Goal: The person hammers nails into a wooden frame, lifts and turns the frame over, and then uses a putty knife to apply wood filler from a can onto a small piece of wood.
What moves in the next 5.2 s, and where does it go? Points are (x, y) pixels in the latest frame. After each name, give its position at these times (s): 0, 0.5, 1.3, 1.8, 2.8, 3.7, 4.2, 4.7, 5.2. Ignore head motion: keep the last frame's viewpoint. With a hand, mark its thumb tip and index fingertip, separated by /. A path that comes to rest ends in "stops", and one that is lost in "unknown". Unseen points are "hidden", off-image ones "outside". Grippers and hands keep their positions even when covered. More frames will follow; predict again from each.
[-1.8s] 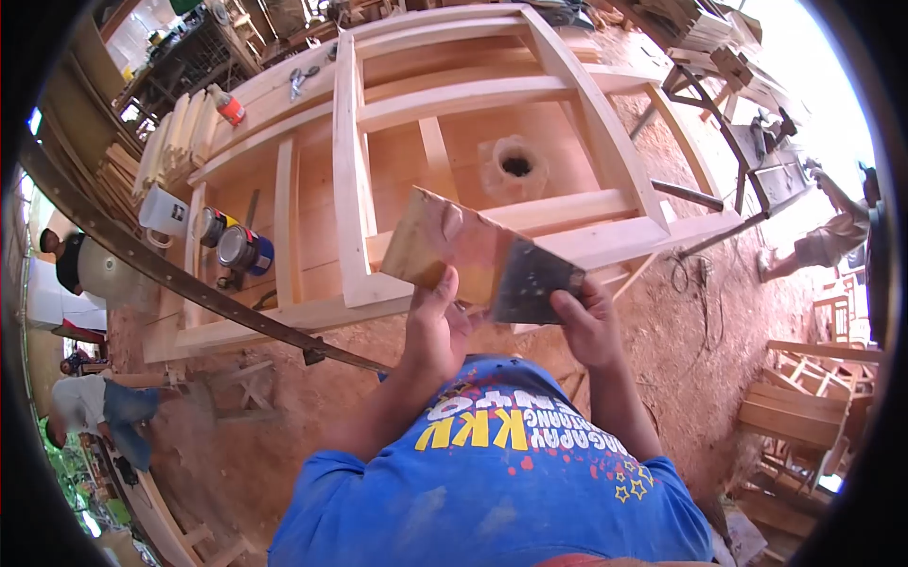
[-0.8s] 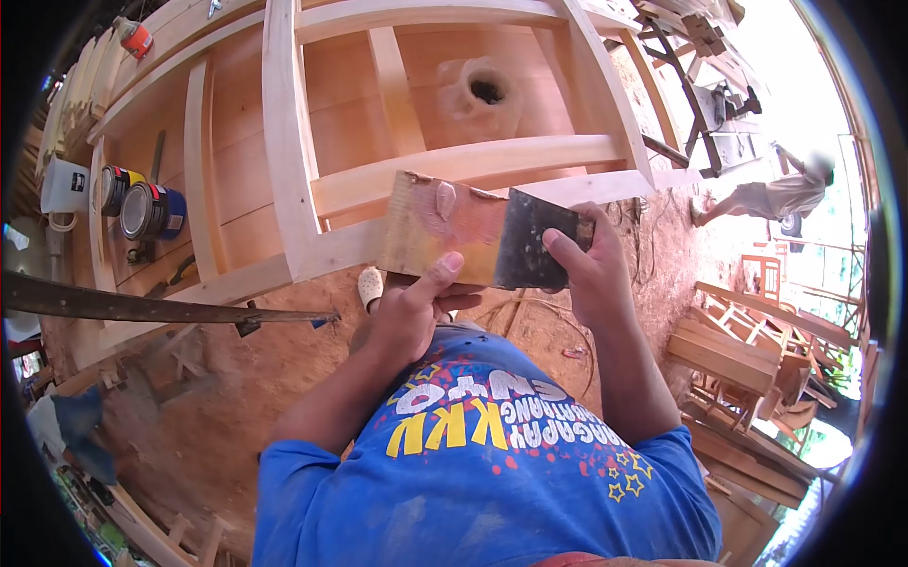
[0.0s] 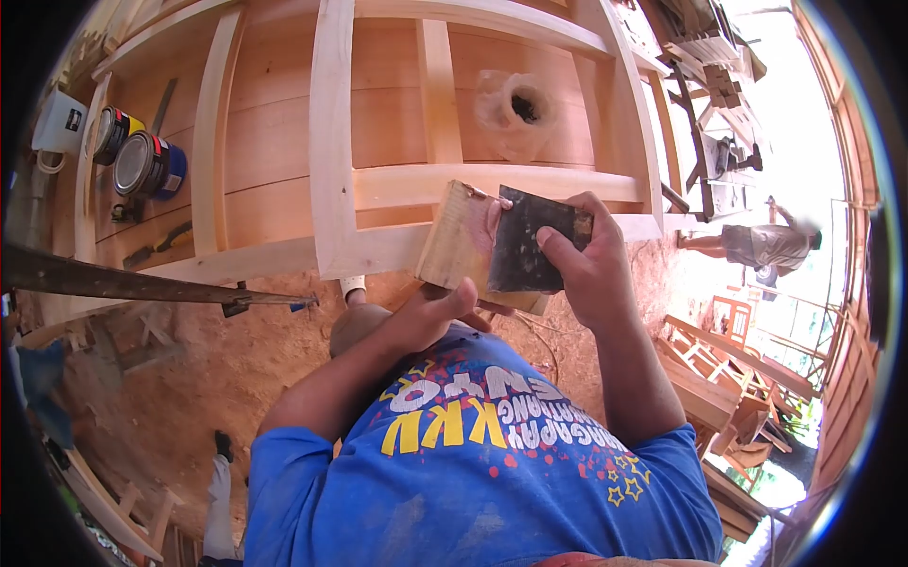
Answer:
small stained wooden mixing board: (472, 245) (461, 263) (485, 242) (509, 251) (587, 312) (612, 379) (604, 303) (592, 300) (554, 300)
dark metal putty scraper: (536, 241) (504, 211) (547, 257) (590, 269) (672, 298) (639, 314) (704, 355) (600, 355) (585, 313)
left hand: (470, 278)/(501, 270) (480, 286)/(488, 264) (432, 261)/(486, 249) (421, 247)/(483, 238) (537, 308)/(538, 262) (581, 322)/(586, 288) (554, 246)/(569, 248) (541, 252)/(574, 254) (512, 251)/(529, 230)
right hand: (544, 232)/(553, 217) (513, 200)/(526, 183) (557, 250)/(567, 232) (597, 258)/(600, 239) (671, 334)/(694, 313) (659, 302)/(663, 282) (708, 390)/(717, 374) (582, 393)/(606, 375) (586, 341)/(588, 320)

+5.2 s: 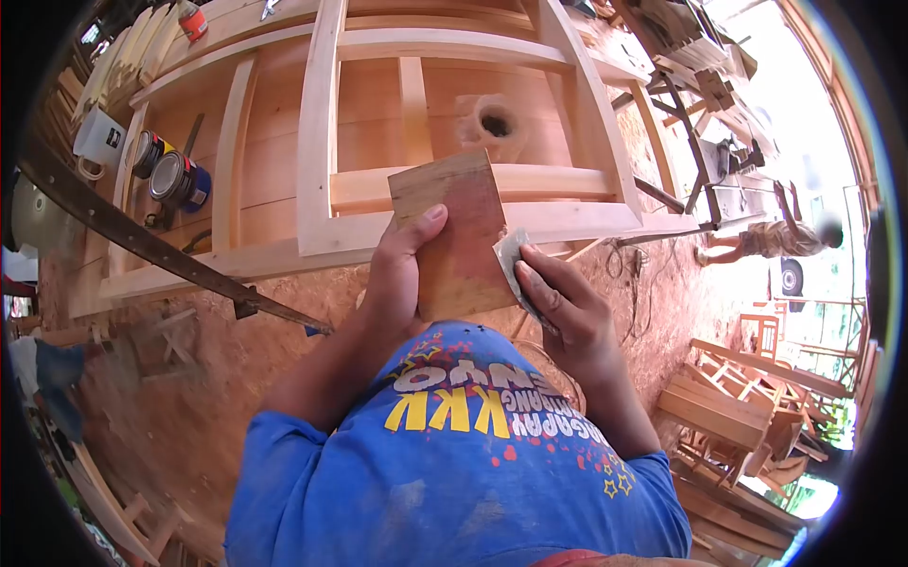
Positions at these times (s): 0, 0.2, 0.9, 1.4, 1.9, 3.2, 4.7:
small stained wooden mixing board: (454, 234) (458, 231) (465, 207) (533, 286) (588, 200) (622, 189) (622, 189)
dark metal putty scraper: (518, 269) (524, 273) (605, 260) (609, 235) (605, 337) (568, 275) (435, 170)
yellow and black filler can: (153, 155) (153, 155) (153, 155) (153, 155) (153, 155) (153, 155) (134, 149)
round metal can lid: (140, 152) (140, 152) (140, 152) (140, 152) (140, 152) (140, 152) (112, 143)
left hand: (435, 211)/(461, 202) (440, 205)/(465, 198) (452, 168)/(487, 177) (559, 261)/(566, 264) (621, 182)/(603, 172) (209, 363)/(241, 354) (125, 138)/(99, 140)
right hand: (531, 304)/(512, 268) (540, 308)/(518, 269) (630, 279)/(622, 264) (625, 220)/(619, 211) (613, 330)/(612, 331) (586, 267)/(586, 242) (447, 160)/(462, 157)

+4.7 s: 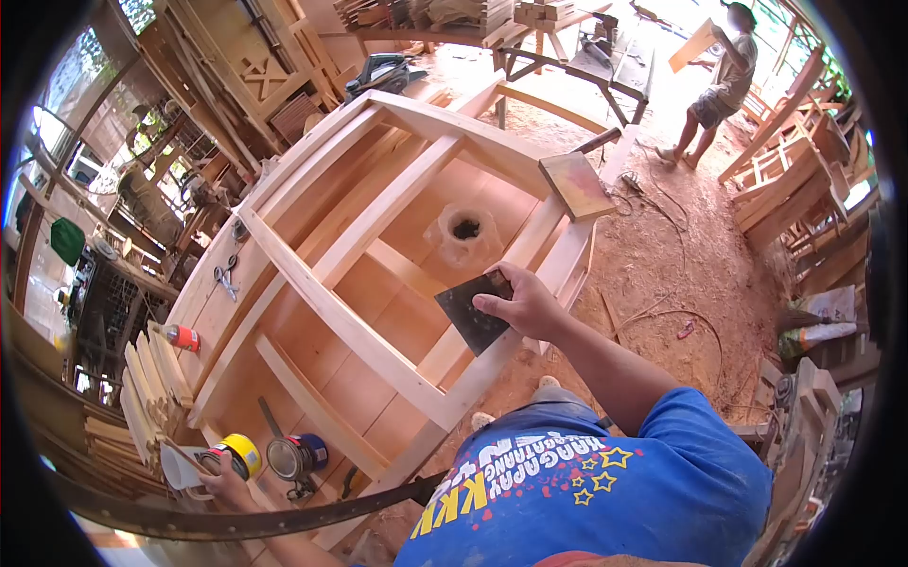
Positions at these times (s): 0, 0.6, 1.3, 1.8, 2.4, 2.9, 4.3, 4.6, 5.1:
dark metal putty scraper: (475, 312) (510, 305) (626, 260) (619, 242) (583, 250) (556, 261) (533, 264) (543, 270) (543, 270)
yellow and black filler can: (236, 458) outside (457, 253) (443, 276) stops
round metal can lid: (213, 465) outside (428, 247) (433, 266) (429, 263) (403, 260) (446, 239) (554, 245) (640, 264)
flat pointed wooden stick: (191, 459) (228, 408) (394, 227) (424, 231) (419, 233) (384, 232) (414, 223) (535, 209) (624, 210)
right hand: (477, 301)/(480, 287) (521, 284)/(513, 277) (631, 247)/(626, 237) (626, 224)/(626, 215) (591, 232)/(586, 224) (557, 246)/(553, 238) (538, 246)/(536, 222) (557, 199)/(526, 208) (635, 188)/(613, 191)

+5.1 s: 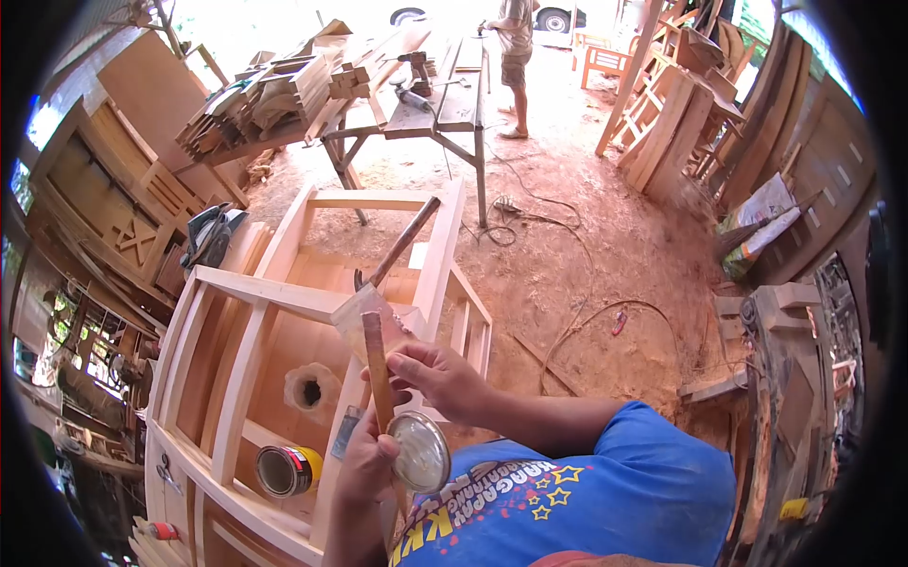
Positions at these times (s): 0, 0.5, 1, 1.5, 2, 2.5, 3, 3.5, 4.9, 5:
yellow and black filler can: (288, 469) (288, 469) (288, 469) (276, 476) (255, 467) (288, 426) (293, 430) (310, 437) (295, 434) (302, 426)
round metal can lid: (417, 452) (461, 444) (295, 537) (296, 545) stops
flat pointed wooden stick: (382, 397) (455, 281) (316, 350) (265, 478) (236, 469) (258, 356) (309, 388) (319, 419) (327, 417) (331, 406)
left hand: (381, 444)/(400, 393) (440, 436)/(452, 395) (271, 545)/(269, 523) (276, 545)/(274, 547) (237, 558)/(232, 547) (261, 475)/(272, 430) (247, 475)/(258, 425) (259, 477)/(262, 431) (244, 472)/(248, 421) (249, 468)/(257, 424)
right hand: (391, 360)/(371, 369) (473, 230)/(450, 235) (329, 388)/(327, 355) (291, 490)/(239, 455) (266, 485)/(208, 437) (310, 421)/(263, 338) (326, 362)/(318, 368) (331, 418)/(322, 420) (322, 419)/(333, 420) (330, 405)/(340, 405)

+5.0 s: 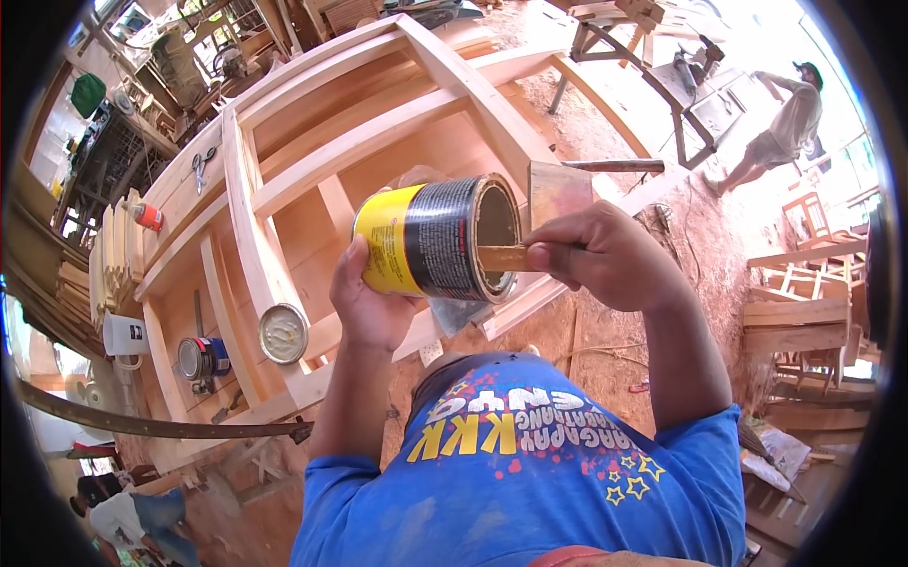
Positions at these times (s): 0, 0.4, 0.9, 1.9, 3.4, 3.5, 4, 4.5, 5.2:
yellow and black filler can: (437, 238) (438, 224) (447, 218) (471, 211) (492, 198) (495, 195) (526, 192) (520, 190) (514, 193)
flat pointed wooden stick: (522, 258) (577, 226) (596, 216) (569, 232) (589, 194) (612, 187) (612, 196) (601, 194) (636, 181)
left hand: (340, 237)/(394, 196) (347, 223)/(408, 204) (362, 219)/(422, 198) (387, 211)/(450, 196) (410, 210)/(471, 191) (413, 219)/(472, 188) (477, 238)/(503, 191) (468, 238)/(498, 191) (465, 239)/(494, 191)
right hand: (528, 258)/(529, 265) (604, 232)/(593, 230) (604, 227)/(605, 205) (589, 242)/(575, 242) (614, 199)/(595, 195) (632, 192)/(613, 188) (615, 198)/(604, 196) (612, 196)/(601, 190) (618, 192)/(606, 187)

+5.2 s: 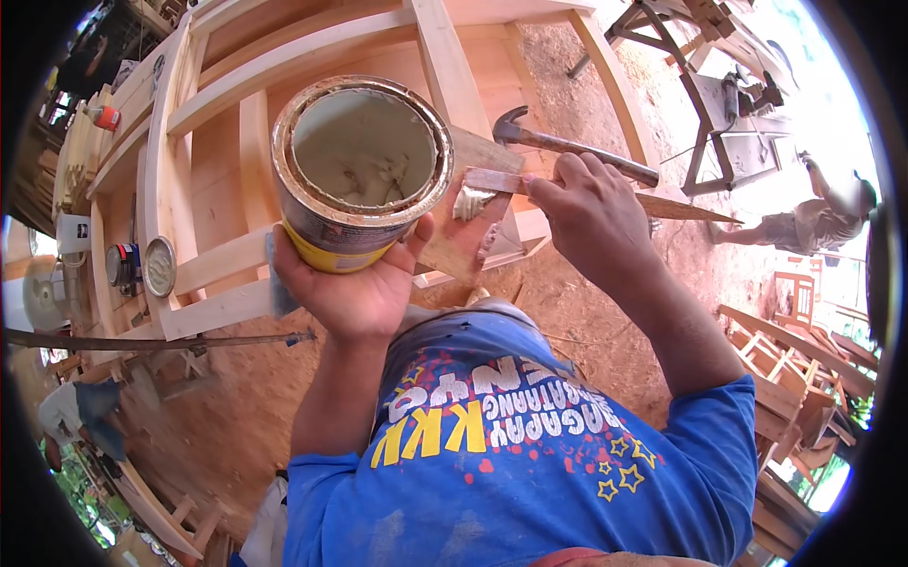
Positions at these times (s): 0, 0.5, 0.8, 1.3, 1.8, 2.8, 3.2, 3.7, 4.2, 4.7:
yellow and black filler can: (359, 173) (368, 176) (371, 179) (347, 238) (312, 254) (364, 186) (359, 186) (363, 180) stops
flat pointed wooden stick: (589, 196) (600, 196) (655, 203) (625, 300) (599, 281) (576, 258) (529, 215) (513, 209) (514, 204) (518, 187)
left hand: (271, 228)/(345, 161) (272, 225)/(347, 160) (272, 226)/(344, 161) (235, 258)/(292, 169) (223, 270)/(280, 197) (243, 192)/(325, 136) (242, 198)/(328, 150) (247, 195)/(324, 151) stops
right hand: (553, 201)/(539, 188) (556, 196)/(553, 185) (583, 169)/(583, 161) (499, 313)/(496, 293) (431, 361)/(433, 346) (591, 288)/(574, 237) (528, 227)/(548, 219) (534, 247)/(527, 204) (539, 225)/(511, 196) (519, 204)/(507, 185)

